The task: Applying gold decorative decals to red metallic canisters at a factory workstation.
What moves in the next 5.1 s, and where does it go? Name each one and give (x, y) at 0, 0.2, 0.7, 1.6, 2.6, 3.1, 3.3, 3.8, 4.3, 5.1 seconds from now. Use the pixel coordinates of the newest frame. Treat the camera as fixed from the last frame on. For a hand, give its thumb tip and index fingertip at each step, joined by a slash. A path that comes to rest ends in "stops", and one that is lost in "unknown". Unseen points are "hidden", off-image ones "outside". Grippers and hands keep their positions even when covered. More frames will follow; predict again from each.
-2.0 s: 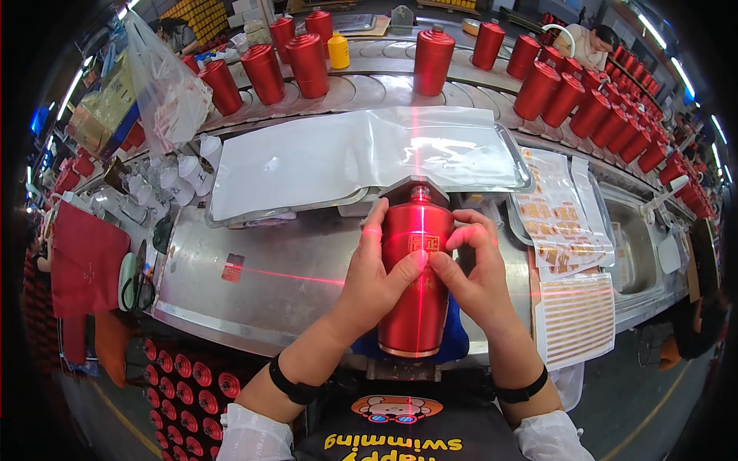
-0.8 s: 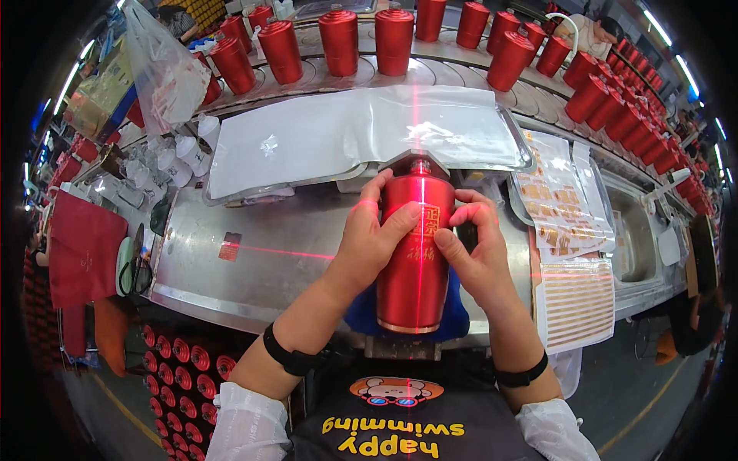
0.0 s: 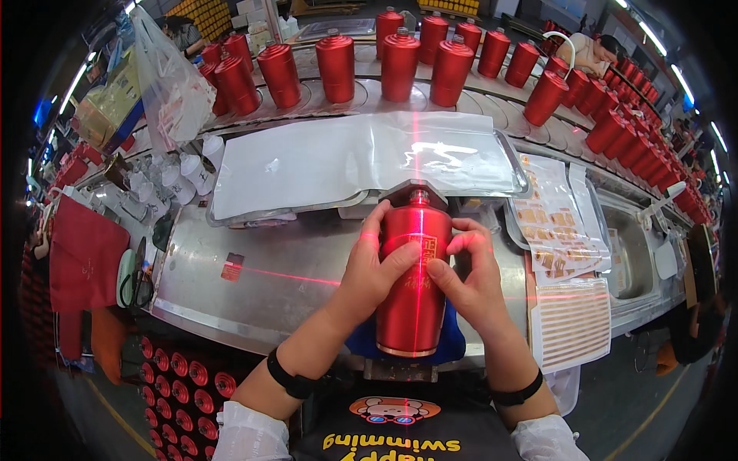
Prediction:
red canister with gold decal: (413, 277) (412, 278) (414, 279) (411, 277) (404, 274) (409, 269) (410, 268) (284, 393) outside (223, 416)
dark green squeegee: hidden hidden (479, 237) (432, 183) (418, 309) (490, 279) hidden hidden hidden hidden
left hand: (412, 240)/(389, 206) (412, 245)/(385, 206) (409, 245)/(385, 208) (378, 280)/(364, 232) (394, 346)/(359, 282) (374, 291)/(358, 226) (394, 173)/(417, 194) (155, 317)/(176, 288) outside (193, 402)/(190, 395)
right hand: (427, 267)/(452, 249) (428, 265)/(451, 246) (455, 242)/(470, 219) (425, 205)/(435, 199) (419, 305)/(416, 289) (485, 291)/(491, 258) (428, 360)/(437, 313) (381, 388)/(368, 368) (294, 407)/(265, 404) (412, 136)/(409, 121)

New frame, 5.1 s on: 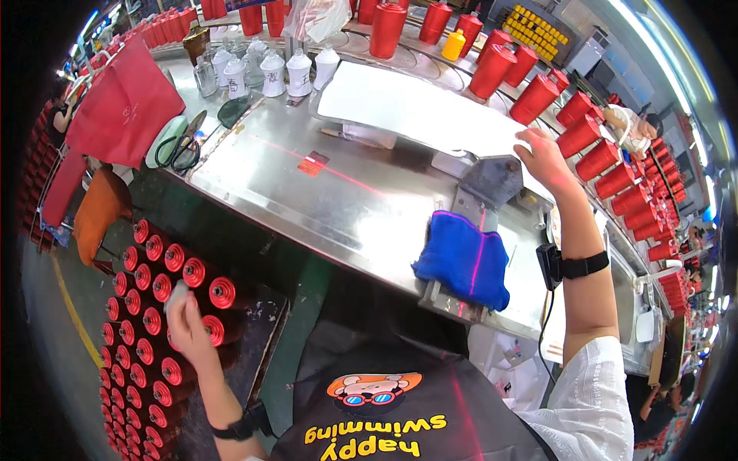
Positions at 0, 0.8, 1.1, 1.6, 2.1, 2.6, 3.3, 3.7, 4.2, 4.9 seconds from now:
dark green squeegee: hidden hidden hidden (516, 61) hidden hidden (574, 385) (522, 290) stops
blank white backing sheet: (421, 113) (439, 132) (435, 130) (465, 112) (471, 119) (606, 210) (532, 381) hidden hidden hidden
left hand: (190, 302)/(189, 292) (313, 93)/(303, 85) (310, 94)/(305, 92) (426, 73)/(415, 73) (447, 91)/(440, 79) (609, 235)/(615, 210) (510, 207)/(508, 174) (450, 172)/(444, 161) (545, 120)/(538, 124) (609, 289)/(590, 290)
right hand: (518, 148)/(519, 136) (538, 148)/(545, 149) (535, 125)/(535, 126) (509, 33)/(498, 45) (503, 129)/(498, 128) (627, 221)/(621, 205) (580, 381)/(580, 374) (569, 274)/(568, 264) (624, 303)/(623, 308) (600, 316)/(597, 317)

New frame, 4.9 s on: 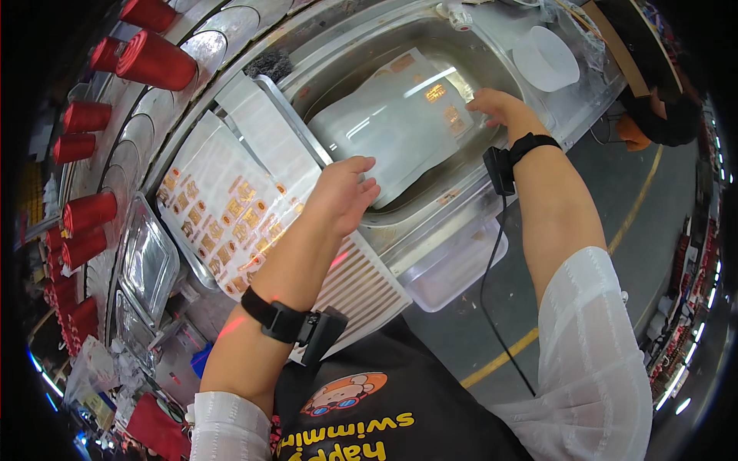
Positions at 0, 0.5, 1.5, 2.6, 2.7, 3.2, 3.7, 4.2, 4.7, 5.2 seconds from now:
wet sheet of gold and blue decals: (394, 124) (390, 124) (392, 134) (407, 130) (407, 127) (413, 117) (414, 112) (423, 105) (425, 110) (330, 142)
left hand: (369, 157)/(360, 164) (359, 159)/(331, 173) (359, 159)/(329, 171) (373, 161)/(356, 156) (374, 159)/(356, 153) (380, 148)/(366, 138) (378, 143)/(365, 132) (380, 138)/(369, 125) (375, 135)/(364, 120) (296, 163)/(285, 142)
right hand: (465, 109)/(470, 101) (448, 107)/(452, 102) (441, 121)/(439, 114) (463, 118)/(455, 108) (464, 118)/(456, 108) (475, 114)/(467, 103) (478, 114)/(467, 101) (494, 116)/(485, 100) (506, 118)/(494, 99) (476, 125)/(463, 104)

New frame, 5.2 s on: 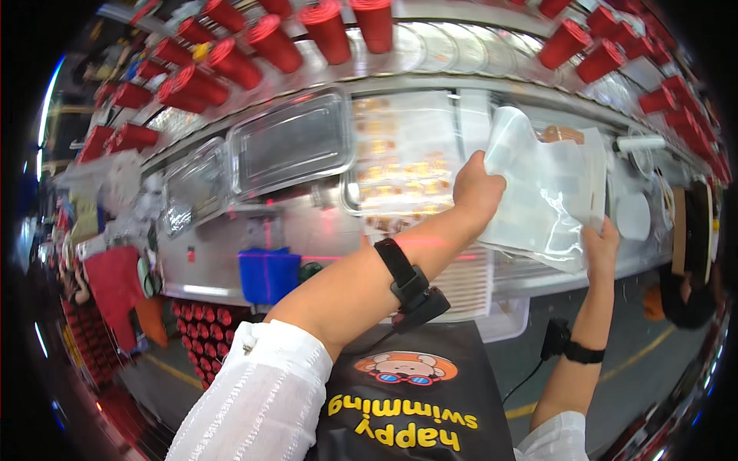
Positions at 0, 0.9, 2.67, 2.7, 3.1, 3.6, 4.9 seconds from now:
wet sheet of gold and blue decals: (542, 190) (276, 139) (274, 149) (272, 149) (260, 145) (224, 172) (236, 179)
left hand: (494, 180)/(487, 161) (236, 155)/(236, 142) (283, 155)/(285, 145) (279, 156)/(282, 144) (205, 172)/(207, 152) (154, 220)/(152, 209) (195, 191)/(188, 171)
right hand: (583, 228)/(581, 213) (333, 134)/(332, 120) (335, 139)/(331, 127) (336, 140)/(332, 128) (339, 144)/(335, 130) (348, 144)/(344, 129) (364, 161)/(364, 146)

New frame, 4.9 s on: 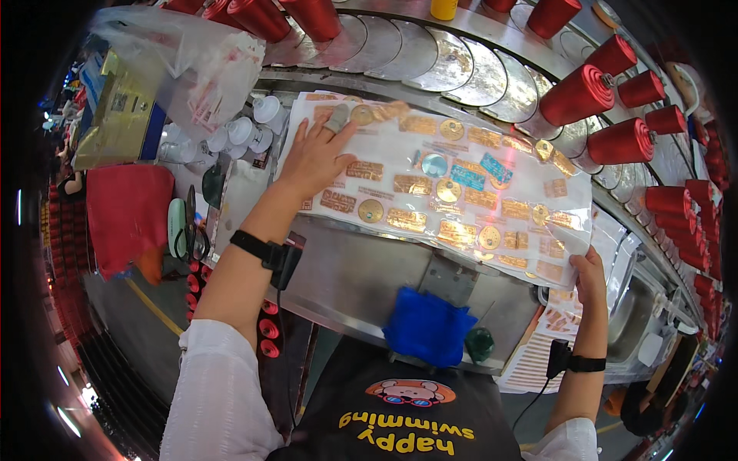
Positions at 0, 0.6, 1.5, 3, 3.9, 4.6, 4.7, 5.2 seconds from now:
dark green squeegee: (479, 343) (479, 343) (479, 343) (486, 326) hidden hidden hidden hidden
wet sheet of gold and blue decals: (436, 187) (459, 184) stops
plain red canister: hidden hidden hidden (503, 220) (503, 220) (611, 202) (613, 192) (626, 176)
plain red canister: hidden hidden hidden hidden (340, 76) (340, 76) (416, 54) (420, 52)
left hand: (350, 157)/(352, 122) (409, 184)/(420, 160) (464, 171)/(471, 139) (399, 306)/(399, 276) (396, 110)/(405, 90) outside outside outside
right hand: (573, 260)/(569, 239) (529, 201)/(519, 173) (538, 190)/(542, 160) (479, 339)/(492, 319) (610, 106)/(607, 86) (620, 145)/(626, 144) (626, 148)/(631, 148) (667, 162)/(665, 155)

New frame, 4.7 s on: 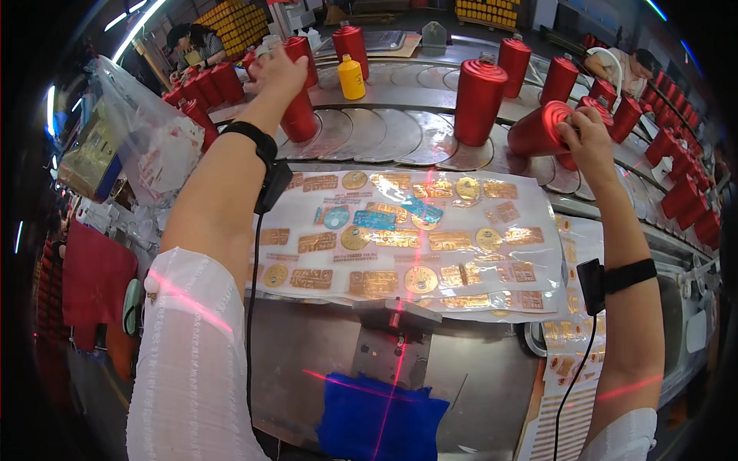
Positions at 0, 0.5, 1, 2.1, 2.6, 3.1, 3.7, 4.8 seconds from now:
dark green squeegee: hidden hidden (461, 101) hidden hidden (81, 265) (254, 209) (493, 5)
plain red canister: (540, 129) (574, 147) (192, 253) (158, 274) stops
plain red canister: (295, 113) (286, 100) (121, 299) (120, 310) stops
plain red canister: hidden hidden hidden (282, 114) (319, 110) (145, 313) (159, 326) (156, 330)
plain red canister: hidden hidden hidden (231, 120) (231, 120) (231, 120) (231, 120) (435, 105)
left hand: (302, 59)/(278, 40) (250, 52)/(246, 54) (87, 246)/(89, 244) (100, 314)/(88, 297) (135, 359)/(120, 337) (187, 377)/(135, 256) (179, 332)/(139, 316) (223, 391)/(185, 334)
right hand: (560, 125)/(566, 122) (611, 114)/(608, 114) outside/(333, 1) (257, 74)/(257, 66) (311, 71)/(327, 64) (87, 265)/(117, 238) (270, 202)/(268, 176) (445, 19)/(475, 24)

